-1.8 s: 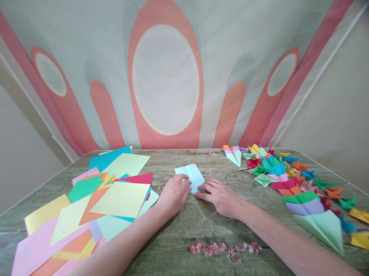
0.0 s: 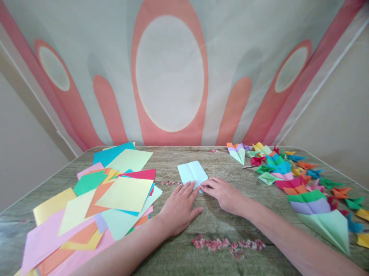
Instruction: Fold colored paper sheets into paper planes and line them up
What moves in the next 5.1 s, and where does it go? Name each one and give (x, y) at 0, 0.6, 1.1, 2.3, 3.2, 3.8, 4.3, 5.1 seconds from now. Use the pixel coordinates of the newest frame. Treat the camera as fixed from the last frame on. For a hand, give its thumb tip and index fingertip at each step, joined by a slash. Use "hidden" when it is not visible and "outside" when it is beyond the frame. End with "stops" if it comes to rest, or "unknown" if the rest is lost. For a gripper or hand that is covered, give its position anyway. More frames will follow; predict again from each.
right hand: (212, 194)/(199, 189) (214, 194)/(200, 189) (213, 194)/(200, 190) (214, 195)/(199, 189) (215, 194)/(199, 190) (219, 198)/(201, 195) stops

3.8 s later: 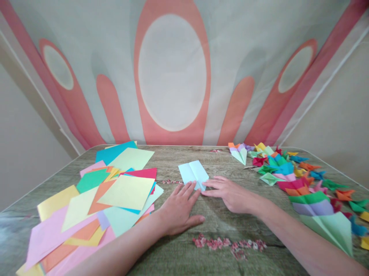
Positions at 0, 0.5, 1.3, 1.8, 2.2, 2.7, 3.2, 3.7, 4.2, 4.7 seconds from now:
right hand: (220, 197)/(202, 194) (220, 199)/(202, 195) (221, 199)/(202, 196) (221, 200)/(201, 196) (221, 201)/(201, 197) (203, 190)/(200, 182) (205, 189)/(206, 185) (205, 185)/(207, 186) stops

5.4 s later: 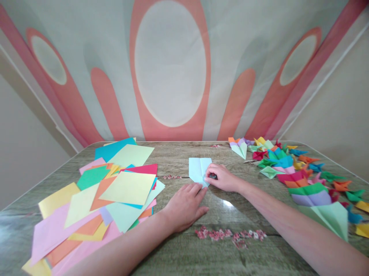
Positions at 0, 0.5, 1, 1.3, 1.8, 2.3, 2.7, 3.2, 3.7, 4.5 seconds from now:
left hand: (208, 210)/(208, 190) (210, 212)/(208, 190) (211, 213)/(209, 189) (211, 211)/(209, 189) (211, 211)/(210, 189) (211, 210)/(209, 191) (210, 210)/(209, 191) (209, 210)/(206, 192) (206, 205)/(208, 191) (196, 191)/(197, 181)
right hand: (206, 180)/(208, 180) (206, 179)/(208, 180) (206, 179)/(207, 177) (206, 179)/(206, 175) (209, 185)/(209, 167) (212, 178)/(215, 161) (217, 173)/(216, 160) (207, 188)/(198, 186) (209, 183)/(201, 181) (211, 183)/(201, 180)

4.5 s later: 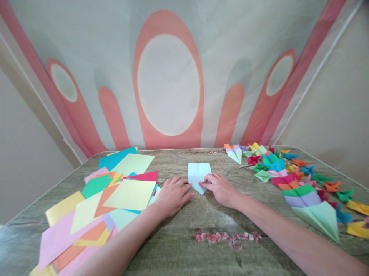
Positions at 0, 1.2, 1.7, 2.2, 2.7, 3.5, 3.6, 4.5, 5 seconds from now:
light blue folded paper: (199, 176) (201, 169) (213, 170) (205, 173) (202, 177) stops
left hand: (194, 195)/(195, 186) (197, 183)/(198, 176) (203, 193)/(207, 187) (196, 185)/(200, 182) (200, 190)/(200, 193) (202, 195)/(204, 187) (202, 195)/(203, 185) (202, 196)/(202, 185) (197, 190)/(197, 191)
right hand: (209, 188)/(199, 186) (206, 184)/(202, 176) (211, 184)/(203, 178) (213, 182)/(208, 181) (210, 190)/(205, 187) (210, 194)/(207, 195) (209, 194)/(207, 196) (210, 192)/(208, 193) (209, 188)/(209, 190)

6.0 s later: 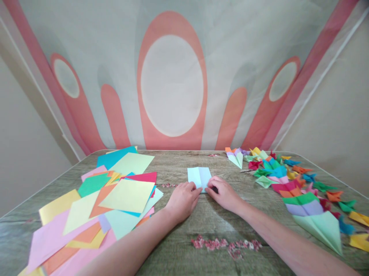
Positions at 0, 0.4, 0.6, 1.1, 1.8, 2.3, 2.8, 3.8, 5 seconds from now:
right hand: (207, 188)/(211, 193) (207, 188)/(211, 192) (208, 189)/(210, 190) (208, 189)/(210, 191) (208, 189)/(210, 191) (208, 189)/(210, 191) (212, 194)/(203, 194) (213, 191)/(207, 195) (211, 191)/(203, 189)

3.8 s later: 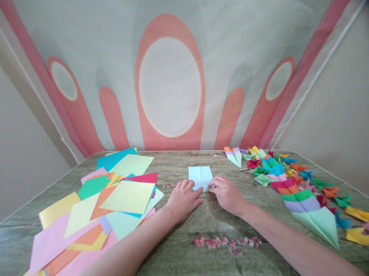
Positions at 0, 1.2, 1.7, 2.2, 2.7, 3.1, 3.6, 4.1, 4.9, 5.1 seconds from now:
left hand: (202, 200)/(203, 188) (201, 201)/(198, 195) (202, 202)/(197, 196) (201, 202)/(197, 197) (200, 197)/(201, 189) (201, 195)/(200, 191) (196, 189)/(197, 191) (197, 180)/(193, 183) (194, 180)/(190, 177) (194, 184)/(192, 175)
right hand: (213, 190)/(207, 195) (211, 190)/(203, 189) (210, 192)/(202, 188) (212, 194)/(205, 191) (212, 194)/(203, 191) (209, 192)/(205, 189) (208, 189)/(203, 182) (208, 192)/(202, 184) (206, 197)/(200, 197) (206, 196)/(202, 197)

